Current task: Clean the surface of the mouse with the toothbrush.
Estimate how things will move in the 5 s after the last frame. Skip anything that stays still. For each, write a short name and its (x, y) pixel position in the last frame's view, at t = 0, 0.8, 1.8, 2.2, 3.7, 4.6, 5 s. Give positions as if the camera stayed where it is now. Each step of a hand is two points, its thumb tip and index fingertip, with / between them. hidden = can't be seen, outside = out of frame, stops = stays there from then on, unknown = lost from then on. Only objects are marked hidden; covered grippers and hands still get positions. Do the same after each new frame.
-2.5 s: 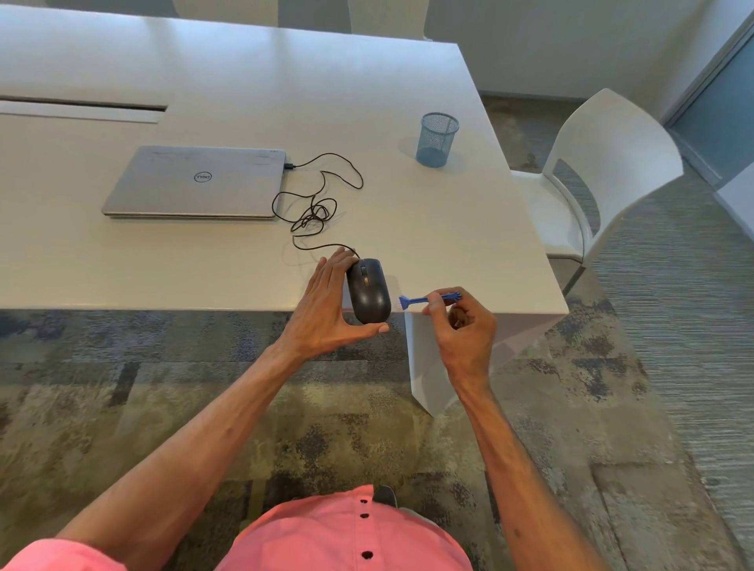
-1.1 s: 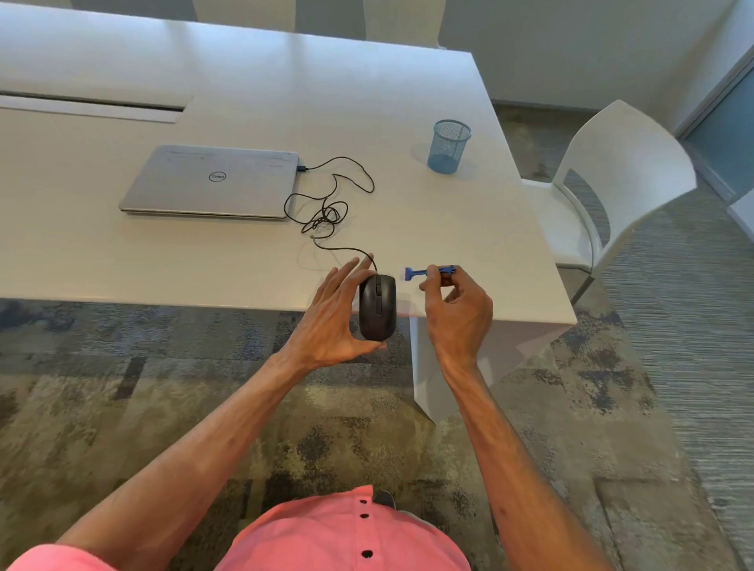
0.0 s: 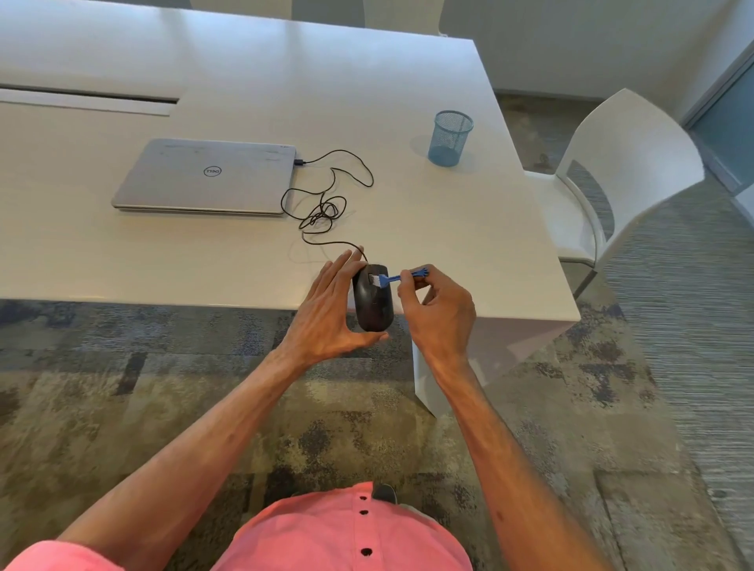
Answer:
small blue toothbrush: (401, 278) (401, 277) (411, 286) (416, 282) (406, 274) (399, 306) (388, 277)
right hand: (409, 271)/(407, 279) (406, 271)/(406, 279) (419, 274)/(417, 287) (428, 274)/(421, 286) (418, 266)/(412, 273) (401, 289)/(406, 305) (395, 271)/(396, 276)

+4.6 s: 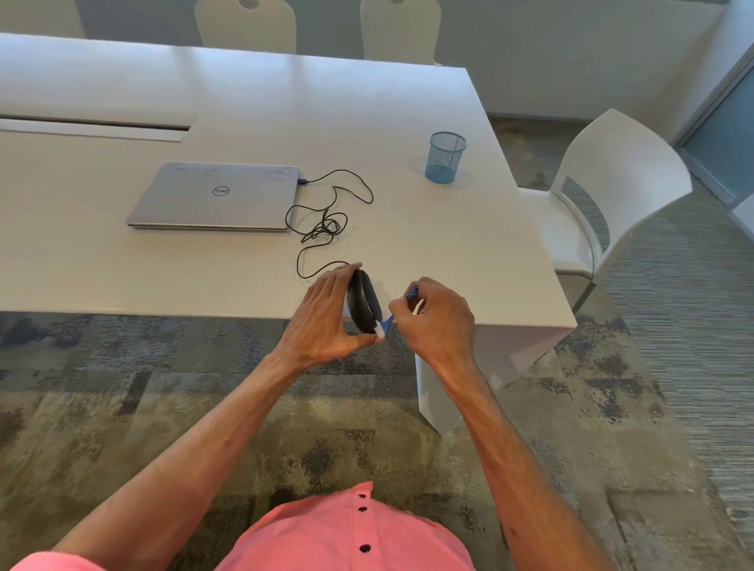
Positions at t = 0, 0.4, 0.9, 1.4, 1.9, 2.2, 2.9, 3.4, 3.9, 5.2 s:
black wired mouse: (364, 301) (362, 297) (358, 294) (359, 291) (357, 288) (353, 290) (344, 285) (340, 278) (341, 277) (346, 280)
small blue toothbrush: (397, 312) (386, 284) (386, 305) (384, 310) (390, 303) (406, 291) (380, 304) (371, 302) (367, 288) (389, 283)
left hand: (384, 338)/(355, 264) (384, 332)/(350, 259) (381, 322)/(343, 260) (383, 317)/(343, 259) (380, 318)/(342, 259) (376, 324)/(340, 257) (363, 322)/(333, 252) (361, 311)/(328, 248) (364, 308)/(329, 247) (368, 320)/(337, 243)
right hand: (399, 296)/(404, 311) (392, 278)/(393, 283) (389, 300)/(391, 306) (386, 305)/(391, 307) (396, 293)/(398, 302) (415, 284)/(415, 291) (383, 297)/(387, 299) (375, 297)/(377, 298) (372, 279)/(374, 286) (401, 279)/(391, 290)

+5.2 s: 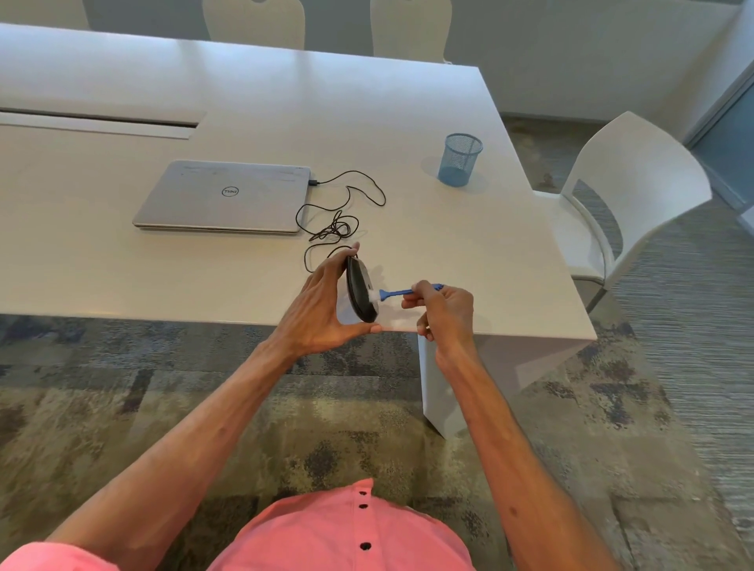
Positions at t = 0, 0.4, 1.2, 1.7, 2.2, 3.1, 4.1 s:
black wired mouse: (362, 288) (364, 293) (363, 300) (370, 308) (371, 312) (363, 307) (359, 302)
small blue toothbrush: (406, 292) (394, 279) (404, 280) (407, 285) (404, 298) (421, 319) (410, 323)
left hand: (384, 331)/(352, 249) (384, 332)/(355, 253) (381, 342)/(357, 257) (386, 352)/(367, 268) (386, 355)/(368, 268) (379, 348)/(361, 264) (377, 341)/(355, 260)
right hand: (419, 289)/(408, 300) (411, 272)/(400, 287) (416, 277)/(406, 290) (421, 281)/(409, 295) (420, 294)/(409, 307) (434, 313)/(421, 325) (424, 317)/(412, 331)

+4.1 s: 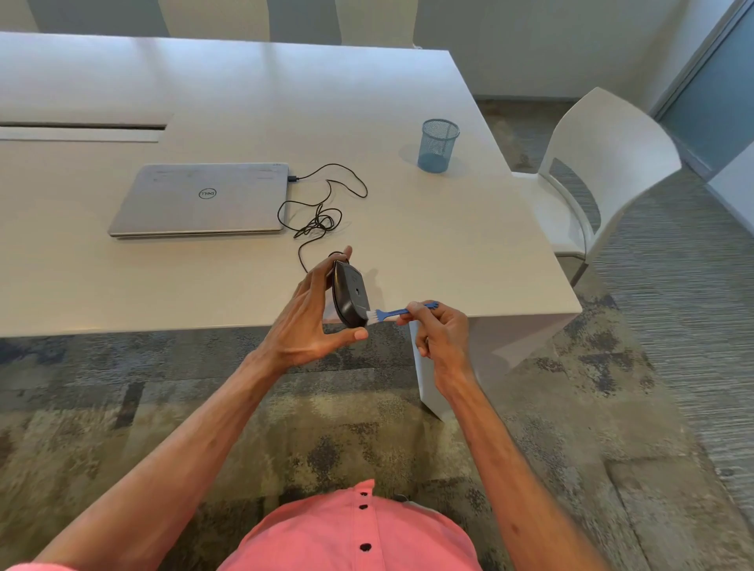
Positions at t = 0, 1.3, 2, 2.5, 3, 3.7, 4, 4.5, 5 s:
black wired mouse: (350, 294) (362, 300) (365, 300) (363, 296) (364, 299) (363, 296) (363, 306) (369, 316) (381, 323)
small blue toothbrush: (402, 311) (365, 295) (382, 287) (404, 273) (370, 281) (378, 284) (379, 329) (397, 321) (417, 343)
left hand: (370, 331)/(342, 253) (375, 338)/(354, 251) (383, 341)/(356, 257) (382, 340)/(357, 252) (380, 337)/(361, 252) (381, 337)/(361, 258) (385, 345)/(362, 268) (390, 358)/(363, 277) (405, 363)/(373, 283)
right hand: (415, 304)/(405, 319) (380, 293)/(371, 296) (387, 298)/(371, 296) (418, 269)/(411, 274) (385, 285)/(382, 276) (383, 287)/(383, 281) (382, 323)/(385, 327) (404, 315)/(404, 318) (423, 338)/(421, 342)

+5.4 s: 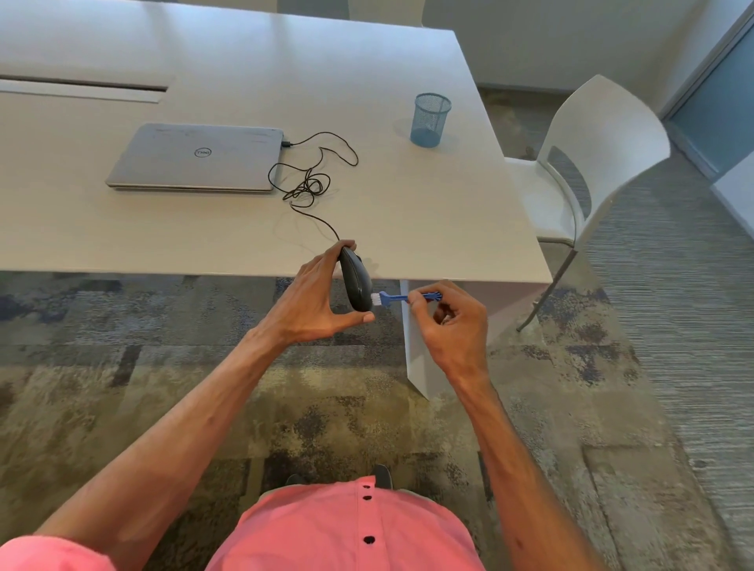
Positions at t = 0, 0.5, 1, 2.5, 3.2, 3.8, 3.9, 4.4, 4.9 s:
black wired mouse: (356, 279) (353, 280) (352, 280) (356, 270) (352, 266) (351, 264) (351, 260) (371, 251) (371, 228)
small blue toothbrush: (406, 298) (403, 295) (393, 291) (383, 273) (372, 284) (410, 271) (415, 266) (382, 237) (371, 208)
left hand: (375, 317)/(352, 244) (372, 319)/(352, 243) (370, 316)/(346, 238) (375, 308)/(351, 233) (373, 298)/(346, 233) (371, 298)/(346, 227) (373, 296)/(343, 223) (391, 288)/(363, 213) (392, 260)/(357, 190)
right hand: (414, 291)/(413, 298) (412, 289)/(410, 297) (404, 284)/(402, 291) (391, 271)/(393, 276) (379, 274)/(381, 284) (422, 261)/(415, 275) (431, 254)/(418, 267) (396, 234)/(391, 242) (388, 209)/(385, 213)

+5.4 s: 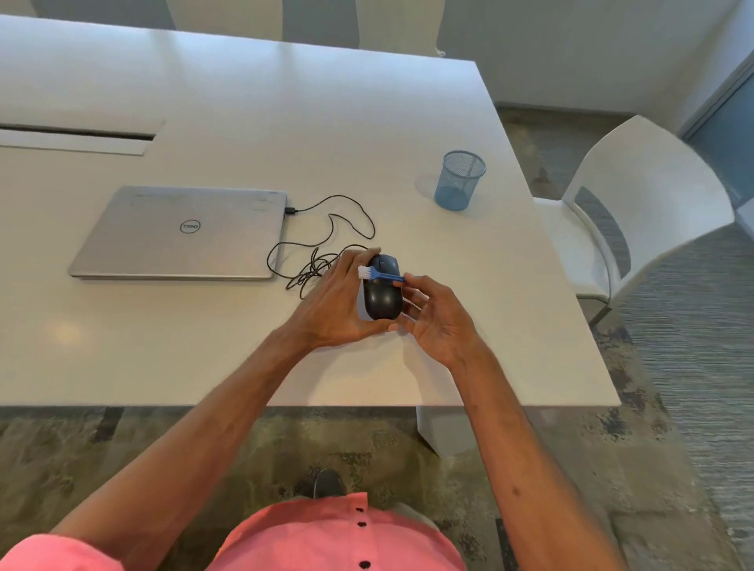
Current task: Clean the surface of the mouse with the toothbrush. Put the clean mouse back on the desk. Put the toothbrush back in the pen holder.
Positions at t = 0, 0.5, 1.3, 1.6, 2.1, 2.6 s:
small blue toothbrush: (383, 276) (405, 250) (417, 249) (436, 239) (471, 164) (462, 162)
left hand: (400, 328)/(374, 251) (399, 301)/(379, 241) (404, 293)/(385, 249) (411, 238)/(405, 212) (438, 190)/(425, 152) (454, 177)/(445, 139)
right hand: (403, 279)/(397, 283) (427, 259)/(416, 254) (419, 255)/(414, 257) (435, 243)/(435, 240) (472, 165)/(475, 168) (466, 162)/(465, 162)

